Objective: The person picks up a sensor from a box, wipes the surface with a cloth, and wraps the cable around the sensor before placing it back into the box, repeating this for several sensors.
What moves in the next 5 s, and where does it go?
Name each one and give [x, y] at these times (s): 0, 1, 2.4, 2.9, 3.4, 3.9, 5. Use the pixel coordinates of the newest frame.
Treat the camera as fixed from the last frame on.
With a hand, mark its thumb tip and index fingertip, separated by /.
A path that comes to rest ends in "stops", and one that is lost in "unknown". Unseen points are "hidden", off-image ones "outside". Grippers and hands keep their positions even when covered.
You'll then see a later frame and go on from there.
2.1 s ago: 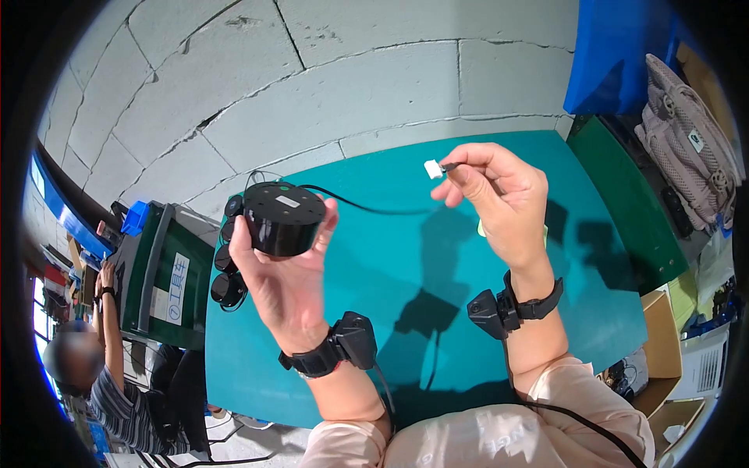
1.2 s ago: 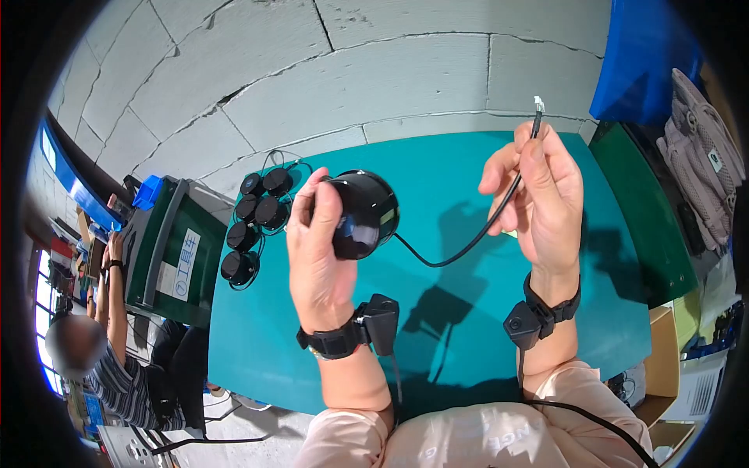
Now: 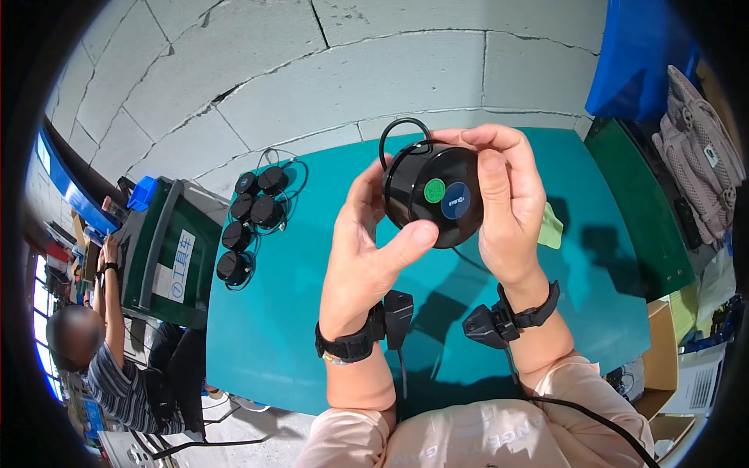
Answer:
round black sensor with green and blue stickers: [435, 194] [407, 193] [443, 215] [443, 209] [446, 184] [459, 219] [639, 386]
left hand: [438, 228]/[383, 156] [368, 192]/[371, 164] [426, 207]/[420, 167] [379, 182]/[368, 155] [435, 203]/[397, 162] [443, 244]/[418, 179] [560, 376]/[578, 325]
right hand: [486, 151]/[466, 136] [492, 134]/[489, 105] [468, 158]/[436, 133] [458, 178]/[444, 136] [465, 160]/[468, 120] [487, 231]/[475, 171] [638, 390]/[634, 392]

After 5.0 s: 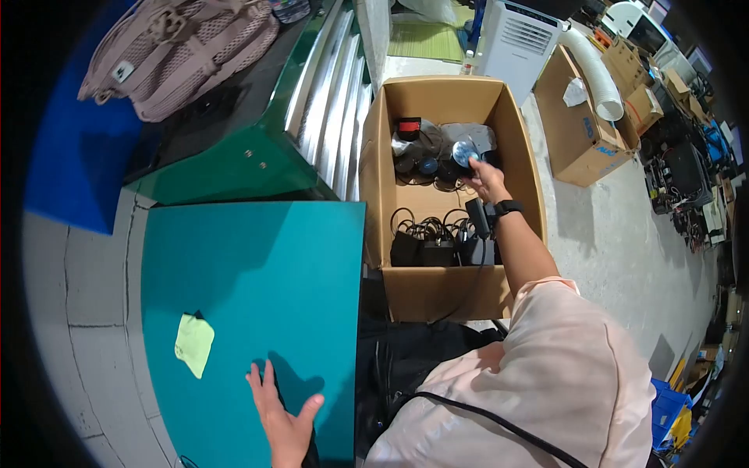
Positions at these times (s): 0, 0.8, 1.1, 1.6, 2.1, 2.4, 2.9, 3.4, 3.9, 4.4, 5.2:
round black sensor with green and blue stickers: [466, 153] [488, 158] [486, 158] hidden hidden hidden hidden hidden hidden hidden hidden
light green cloth: [194, 344] [194, 344] [194, 344] [194, 344] [194, 344] [194, 344] [194, 344] [194, 344] [194, 344] [175, 373] [136, 453]
left hand: [322, 400]/[268, 368] [332, 407]/[268, 360] [338, 409]/[270, 359] [250, 418]/[230, 390] outside outside outside outside outside outside outside
right hand: [468, 159]/[471, 161] [494, 159]/[498, 164] [486, 158]/[487, 165] [444, 100]/[436, 100] [109, 428]/[108, 426] outside outside outside [146, 401]/[131, 382] [158, 379]/[155, 374] outside/[137, 466]

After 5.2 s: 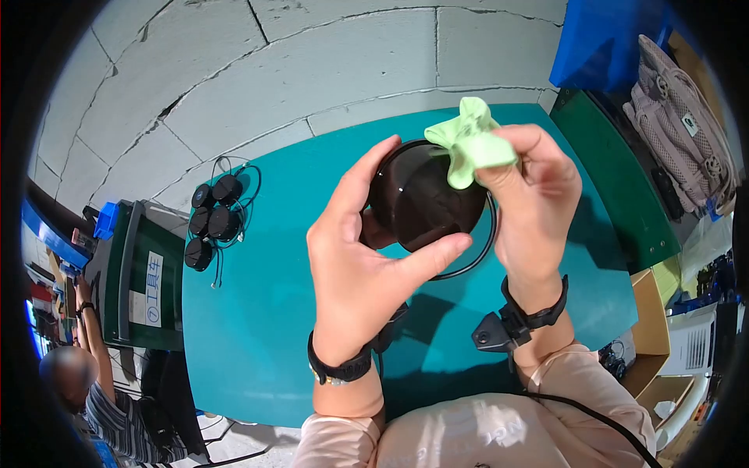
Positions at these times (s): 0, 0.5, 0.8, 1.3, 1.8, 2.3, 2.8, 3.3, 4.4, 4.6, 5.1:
round black sensor with cable: [428, 197] [440, 201] [441, 187] [351, 158] [343, 162] [352, 168] [432, 147] [403, 174] [355, 154] [343, 152] [332, 156]
light green cloth: [470, 143] [462, 147] [483, 121] [337, 216] [449, 99] [408, 127] [451, 97] [429, 130] [455, 174] [478, 147] [480, 188]
left hand: [465, 237]/[395, 144] [481, 236]/[413, 145] [483, 237]/[409, 137] [386, 193]/[299, 133] [349, 207]/[330, 139] [435, 213]/[313, 127] [434, 219]/[349, 136] [420, 208]/[385, 158] [354, 188]/[331, 150] [286, 165]/[336, 140] [271, 170]/[329, 152]
right hand: [470, 157]/[480, 146] [470, 153]/[472, 143] [527, 136]/[505, 109] [410, 241]/[360, 221] [491, 175]/[492, 90] [418, 204]/[419, 125] [443, 203]/[440, 97] [420, 222]/[447, 114] [422, 200]/[463, 186] [463, 151]/[483, 149] [495, 153]/[512, 131]

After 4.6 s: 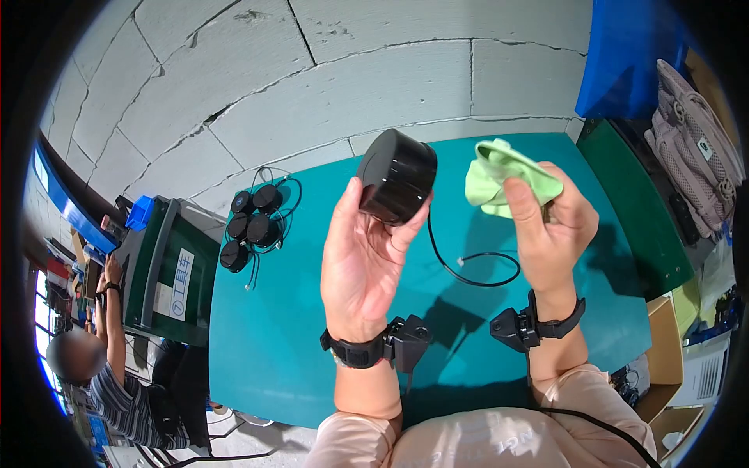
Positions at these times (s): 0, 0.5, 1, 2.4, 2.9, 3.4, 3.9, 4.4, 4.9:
round black sensor with cable: [397, 177] [384, 179] [433, 211] [252, 203] [424, 220] [410, 230] [422, 207] [458, 143] [401, 188]
light green cloth: [506, 179] [506, 213] stops
left hand: [346, 183]/[387, 165] [328, 185]/[380, 175] [401, 201]/[405, 176] [229, 223]/[241, 205] [396, 221]/[404, 189] [396, 242]/[390, 191] [418, 220]/[386, 166] [421, 208]/[351, 167] [410, 210]/[389, 172]
right hand: [493, 182]/[510, 180] [521, 182]/[537, 162] [482, 183]/[463, 163] [539, 149]/[534, 138] [503, 168]/[478, 143] [512, 160]/[489, 135] [454, 231]/[441, 178] [470, 175]/[467, 154] [446, 209]/[437, 170]

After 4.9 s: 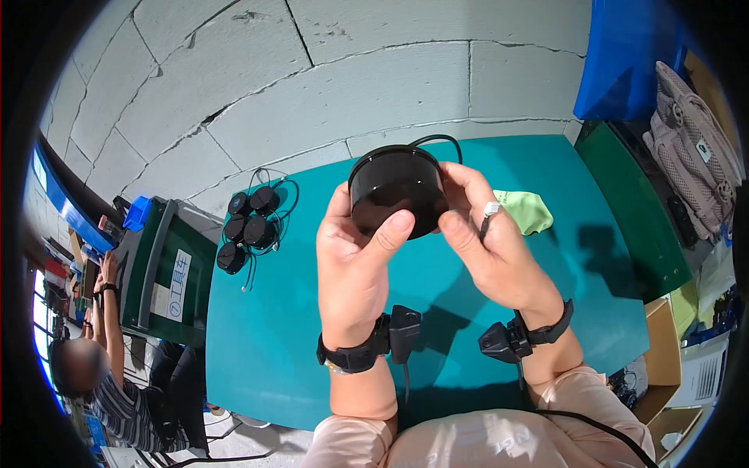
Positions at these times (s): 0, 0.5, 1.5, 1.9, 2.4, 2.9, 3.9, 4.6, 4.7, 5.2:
round black sensor with cable: [398, 192] [419, 217] [419, 212] [443, 188] [424, 207] [411, 201] [406, 193] [401, 189] [400, 189] [425, 195]
left hand: [406, 215]/[385, 175] [427, 232]/[397, 190] [422, 213]/[404, 185] [378, 196]/[417, 188] [367, 184]/[412, 188] [352, 177]/[415, 186] [350, 178]/[411, 181] [343, 179]/[407, 178] [344, 179]/[406, 176] [378, 183]/[422, 180]
right hand: [443, 213]/[433, 173] [523, 156]/[499, 196] [476, 178]/[469, 148] [487, 171]/[455, 158] [474, 185]/[449, 177] [509, 153]/[486, 157] [504, 151]/[481, 151] [495, 170]/[486, 139] [495, 169]/[487, 139] [501, 158]/[481, 135]

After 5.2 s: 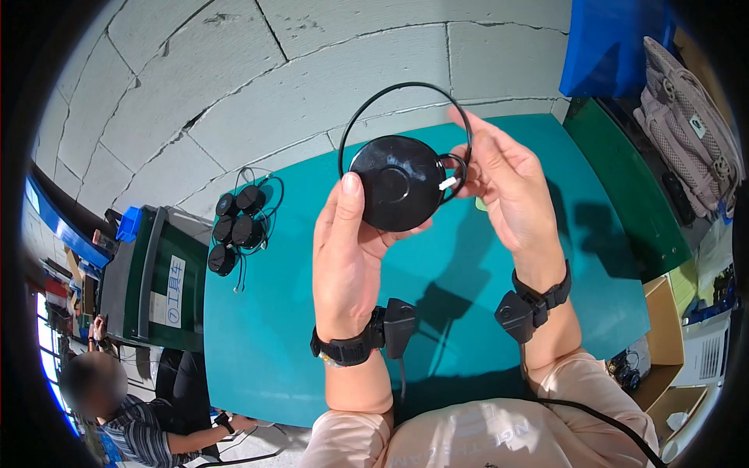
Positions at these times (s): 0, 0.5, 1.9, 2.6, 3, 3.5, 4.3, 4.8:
round black sensor with cable: [397, 183] [421, 182] [489, 149] [425, 199] [414, 206] [455, 188] [652, 379] [629, 359]
left hand: [344, 174]/[394, 167] [353, 190]/[388, 173] [331, 193]/[376, 184] [384, 192]/[392, 163] [403, 194]/[395, 172] [368, 179]/[386, 180] [356, 255]/[368, 250] [370, 263]/[376, 258]
right hand: [476, 138]/[456, 116] [445, 175]/[434, 135] [497, 133]/[429, 140] [454, 165]/[435, 135] [431, 170]/[422, 148] [471, 160]/[463, 171] [658, 384]/[650, 379] [635, 363]/[629, 361]

